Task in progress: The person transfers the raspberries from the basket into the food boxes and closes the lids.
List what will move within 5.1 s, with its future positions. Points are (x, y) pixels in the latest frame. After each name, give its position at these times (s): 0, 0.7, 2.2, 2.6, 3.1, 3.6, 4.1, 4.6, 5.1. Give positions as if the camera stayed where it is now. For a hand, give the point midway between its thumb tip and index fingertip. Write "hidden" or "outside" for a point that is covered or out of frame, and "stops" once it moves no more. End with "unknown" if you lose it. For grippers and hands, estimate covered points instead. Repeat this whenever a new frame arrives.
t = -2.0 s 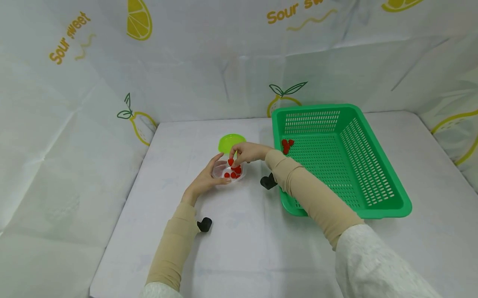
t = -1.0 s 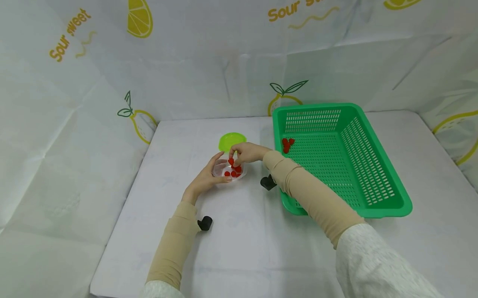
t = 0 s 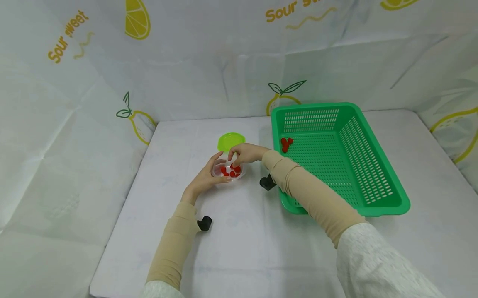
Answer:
right hand: (236, 164) (234, 157) (291, 133) (294, 140) (293, 147) (292, 151) (291, 152) (291, 153) (294, 150)

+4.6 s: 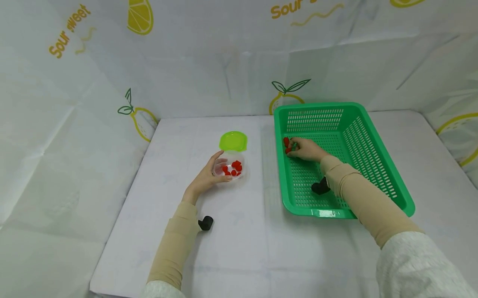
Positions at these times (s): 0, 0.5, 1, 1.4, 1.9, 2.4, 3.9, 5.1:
red raspberry: (288, 150) (290, 148) (291, 147) (292, 144) (292, 140) (285, 137) (244, 141) (224, 155)
right hand: (294, 152) (297, 150) (299, 149) (300, 146) (300, 142) (293, 140) (252, 142) (231, 156)

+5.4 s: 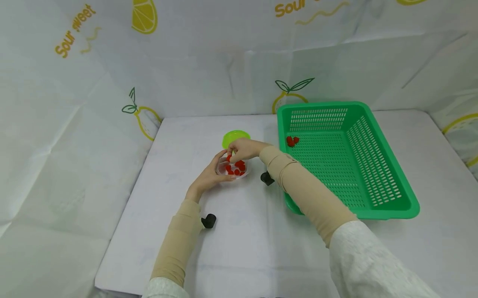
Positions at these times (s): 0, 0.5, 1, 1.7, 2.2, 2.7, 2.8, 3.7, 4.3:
red raspberry: (229, 158) (229, 159) (229, 157) (232, 168) stops
right hand: (236, 159) (236, 160) (236, 161) (237, 158) (237, 148) (250, 133) (254, 131) (291, 122) (301, 129)

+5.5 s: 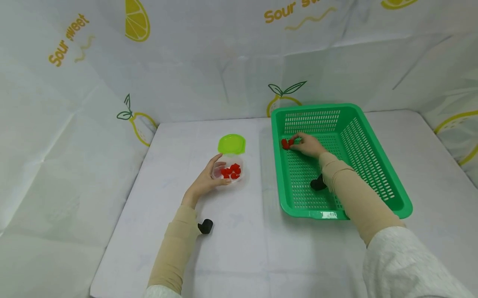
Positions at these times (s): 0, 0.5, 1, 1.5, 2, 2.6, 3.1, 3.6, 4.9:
red raspberry: (291, 142) (291, 143) (292, 141) (289, 133) (278, 125) (246, 125) (228, 136) (223, 154) (228, 170)
right hand: (296, 144) (296, 144) (297, 142) (294, 135) (283, 127) (252, 127) (232, 138) (229, 156) (233, 171)

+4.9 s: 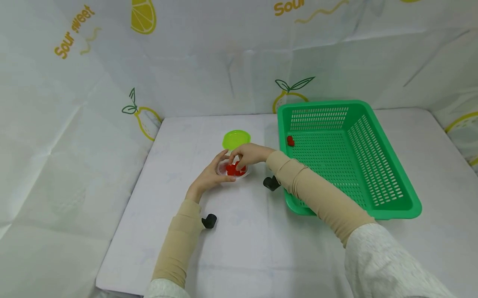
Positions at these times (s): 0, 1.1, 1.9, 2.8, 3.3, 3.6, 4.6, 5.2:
right hand: (239, 167) (241, 161) (272, 126) (301, 135) (300, 141) (301, 145) (297, 147) (300, 143)

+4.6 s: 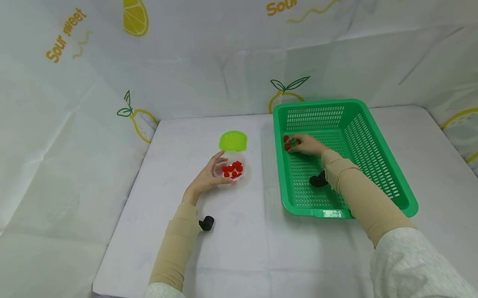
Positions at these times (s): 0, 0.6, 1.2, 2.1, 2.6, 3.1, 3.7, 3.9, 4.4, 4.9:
red raspberry: (288, 147) (290, 143) (288, 132) (252, 137) (236, 144) (228, 153) (229, 162) (231, 165) (229, 169) (229, 169)
left hand: (233, 166) (234, 165) (234, 165) (234, 165) (234, 165) (234, 165) (233, 165) (233, 165) (234, 164) (224, 152)
right hand: (293, 147) (296, 143) (294, 133) (257, 137) (241, 144) (232, 153) (234, 163) stops

